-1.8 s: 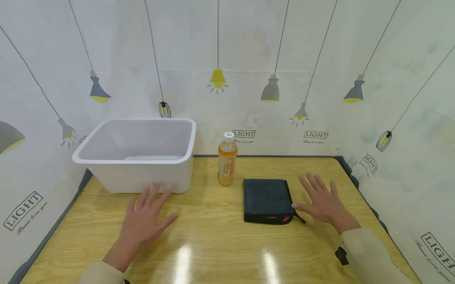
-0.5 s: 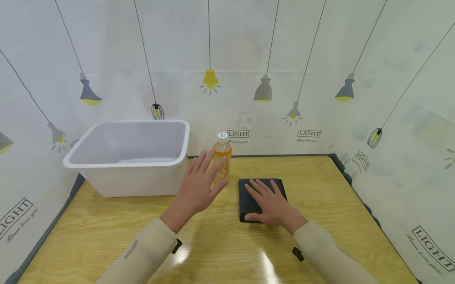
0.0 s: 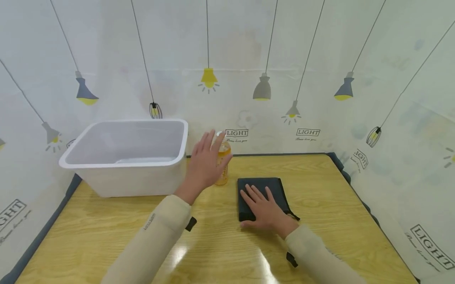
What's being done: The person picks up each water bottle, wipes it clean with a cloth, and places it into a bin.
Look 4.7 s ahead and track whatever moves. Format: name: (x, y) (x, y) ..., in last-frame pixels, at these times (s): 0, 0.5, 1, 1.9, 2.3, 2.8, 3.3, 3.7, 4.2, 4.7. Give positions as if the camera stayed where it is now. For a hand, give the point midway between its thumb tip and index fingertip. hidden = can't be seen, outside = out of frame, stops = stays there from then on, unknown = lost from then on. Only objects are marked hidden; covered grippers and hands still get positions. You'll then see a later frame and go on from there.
orange drink bottle with white cap: (223, 163) (223, 163) (222, 163) (222, 168) (223, 173) (223, 172) (222, 172) (223, 173) (225, 174) (231, 179)
folded dark gray and pink cloth: (262, 198) (262, 198) (262, 198) (262, 198) (262, 198) (262, 198) (262, 196) (263, 195) (255, 185) (244, 177)
left hand: (229, 143) (226, 135) (227, 134) (228, 143) (228, 146) (228, 146) (227, 146) (227, 146) (230, 149) (235, 151)

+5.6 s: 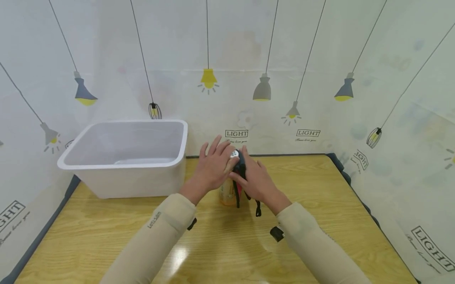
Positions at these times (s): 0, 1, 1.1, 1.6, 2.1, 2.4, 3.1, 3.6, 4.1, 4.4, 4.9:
folded dark gray and pink cloth: (240, 180) (243, 194) (244, 194) (254, 189) (241, 195) (242, 187) (238, 183) (240, 194) (253, 188) (253, 188) (242, 186)
right hand: (236, 158) (238, 181) (238, 184) (237, 191) (239, 175) (242, 165) (238, 163) (239, 179) (238, 191) (238, 188) (240, 164)

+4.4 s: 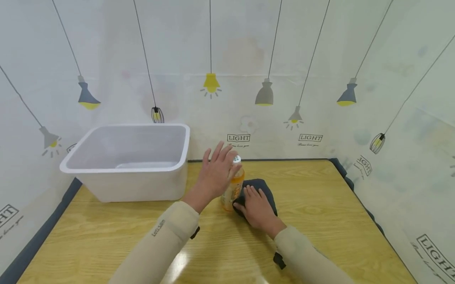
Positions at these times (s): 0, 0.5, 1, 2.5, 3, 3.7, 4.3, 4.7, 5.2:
folded dark gray and pink cloth: (256, 193) (245, 191) (240, 187) (252, 192) (249, 190) (242, 186) (239, 187) (241, 191) (247, 194)
right hand: (240, 193) (242, 169) (240, 166) (245, 189) (250, 178) (241, 163) (238, 164) (240, 169) (239, 191)

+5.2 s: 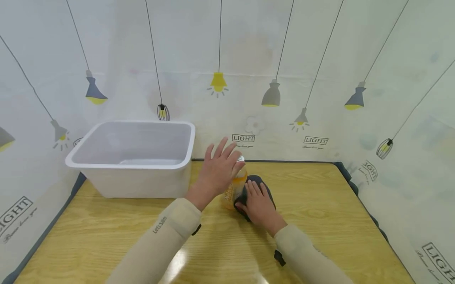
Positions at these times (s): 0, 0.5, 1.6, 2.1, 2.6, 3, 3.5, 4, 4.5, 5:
folded dark gray and pink cloth: (250, 194) (252, 195) (245, 187) (246, 198) (255, 194) (246, 198) (244, 189) (246, 188) (247, 190) (245, 197)
right hand: (242, 191) (242, 188) (244, 167) (244, 180) (242, 192) (244, 180) (245, 165) (244, 166) (246, 169) (245, 181)

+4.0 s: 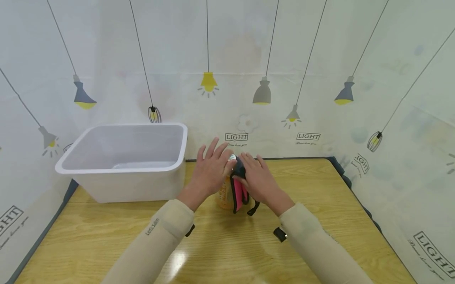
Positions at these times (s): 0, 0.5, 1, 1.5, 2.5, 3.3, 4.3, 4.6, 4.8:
folded dark gray and pink cloth: (240, 187) (240, 189) (239, 196) (248, 192) (246, 194) (242, 189) (243, 198) stops
right hand: (237, 165) (239, 168) (238, 180) (237, 191) (243, 173) (239, 167) (238, 184) stops

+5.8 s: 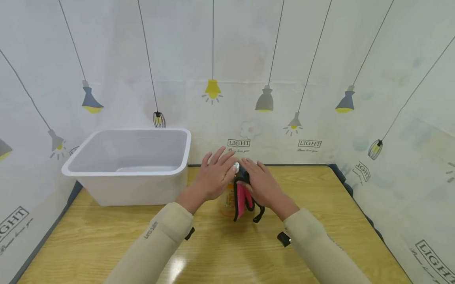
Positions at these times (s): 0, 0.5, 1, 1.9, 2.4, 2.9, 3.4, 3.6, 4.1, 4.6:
folded dark gray and pink cloth: (244, 192) (245, 198) (245, 204) (247, 203) (245, 193) (245, 194) (246, 203) stops

